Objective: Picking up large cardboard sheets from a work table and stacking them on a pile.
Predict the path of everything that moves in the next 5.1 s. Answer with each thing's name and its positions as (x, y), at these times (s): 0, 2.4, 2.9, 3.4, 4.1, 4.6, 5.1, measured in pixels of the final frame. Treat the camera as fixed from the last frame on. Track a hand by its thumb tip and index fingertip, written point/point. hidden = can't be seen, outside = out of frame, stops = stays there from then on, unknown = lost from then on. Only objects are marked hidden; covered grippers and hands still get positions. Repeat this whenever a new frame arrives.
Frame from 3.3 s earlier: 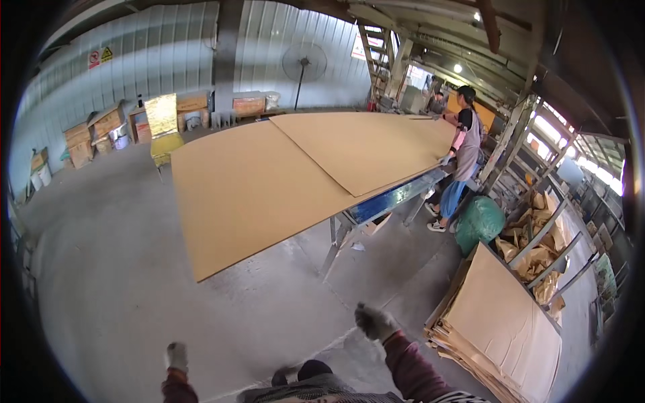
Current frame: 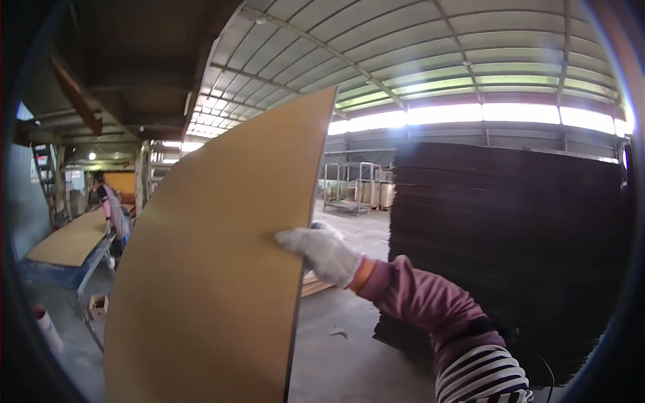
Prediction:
pair of large tan cardboard sheets: (217, 262) (489, 147) (486, 155) hidden hidden hidden hidden
left hand: outside (484, 145)/(476, 143) (501, 216)/(504, 203) (354, 343)/(347, 346) unknown

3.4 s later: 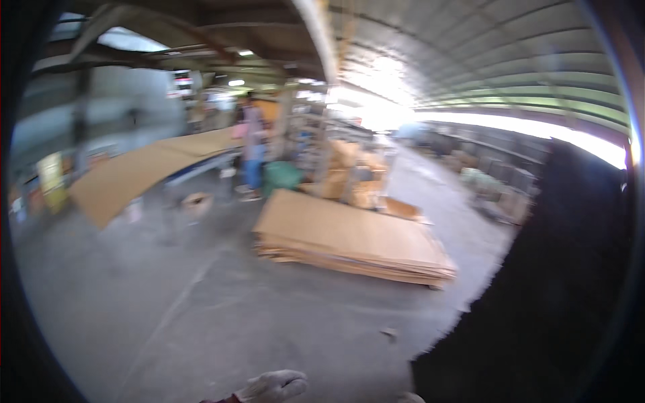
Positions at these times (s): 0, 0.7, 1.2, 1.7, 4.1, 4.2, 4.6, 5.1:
pair of large tan cardboard sheets: (141, 173) (141, 173) (141, 173) (124, 178) (179, 171) (195, 176) (321, 171) hidden
left hand: (303, 385)/(301, 380) (93, 352)/(97, 357) (105, 251)/(106, 252) (110, 234)/(112, 236) unknown
right hand: (406, 394)/(401, 395) (224, 262)/(226, 264) (167, 190)/(162, 193) (168, 175)/(162, 182) (200, 176)/(199, 177) (211, 173)/(210, 175) (379, 171)/(381, 147) unknown

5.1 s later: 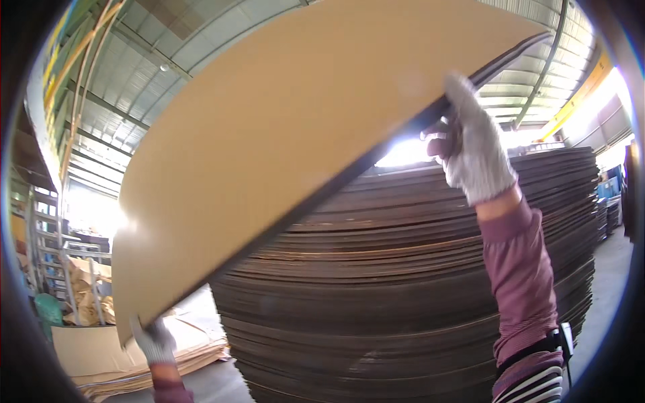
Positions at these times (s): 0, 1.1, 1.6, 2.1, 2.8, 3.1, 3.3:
pair of large tan cardboard sheets: (282, 131) (378, 142) (361, 160) (356, 165) hidden hidden hidden
left hand: (133, 317)/(142, 308) (310, 156)/(293, 157) (343, 164)/(333, 157) (361, 192)/(351, 169) unknown
right hand: (465, 71)/(447, 71) (545, 125)/(540, 115) unknown

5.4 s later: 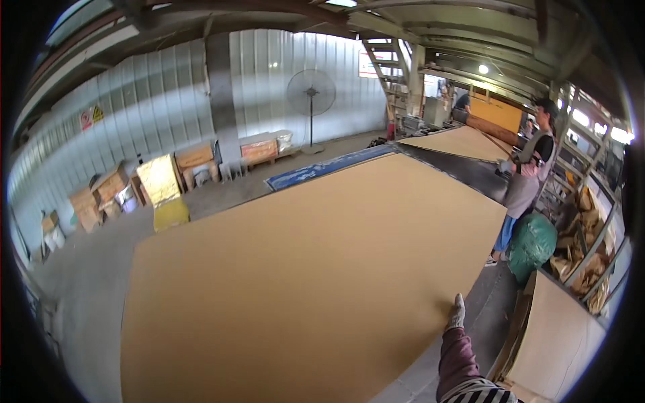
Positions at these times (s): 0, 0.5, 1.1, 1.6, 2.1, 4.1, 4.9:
pair of large tan cardboard sheets: (302, 277) (326, 396) hidden hidden hidden hidden hidden
right hand: (457, 295)/(442, 291) outside unknown

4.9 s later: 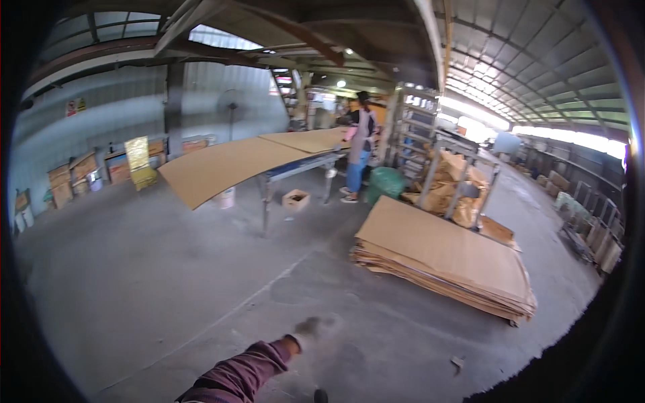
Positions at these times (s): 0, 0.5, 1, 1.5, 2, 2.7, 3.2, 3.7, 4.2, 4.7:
pair of large tan cardboard sheets: (230, 164) (230, 164) (230, 164) (229, 157) (221, 158) (217, 150) (225, 165) (244, 164) (279, 166) (419, 181)
left hand: (334, 326)/(335, 326) (139, 332)/(142, 336) (173, 251)/(173, 253) (198, 219)/(200, 222) (194, 211)/(197, 212) (198, 191)/(198, 195) unknown
right hand: (467, 391)/(462, 396) (356, 261)/(357, 265) (277, 198)/(275, 200) (267, 173)/(260, 177) (273, 164)/(269, 168) (224, 184)/(225, 187) (279, 169)/(277, 170) (294, 188)/(289, 192) (306, 165)/(305, 159) (531, 167)/(521, 161)

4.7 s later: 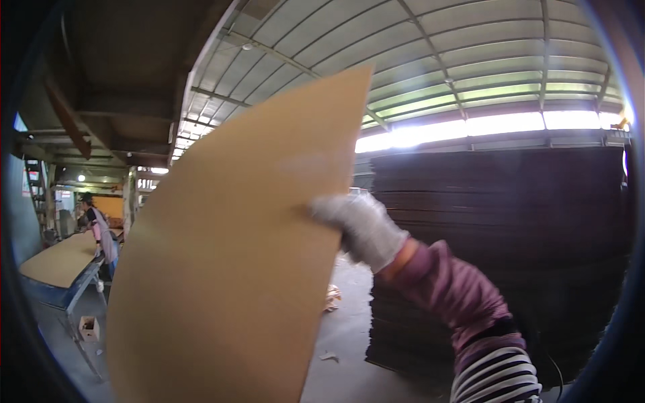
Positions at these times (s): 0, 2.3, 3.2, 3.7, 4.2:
pair of large tan cardboard sheets: (227, 252) (496, 124) (489, 156) hidden hidden
left hand: outside (485, 136)/(478, 132) (499, 261)/(500, 251) outside unknown

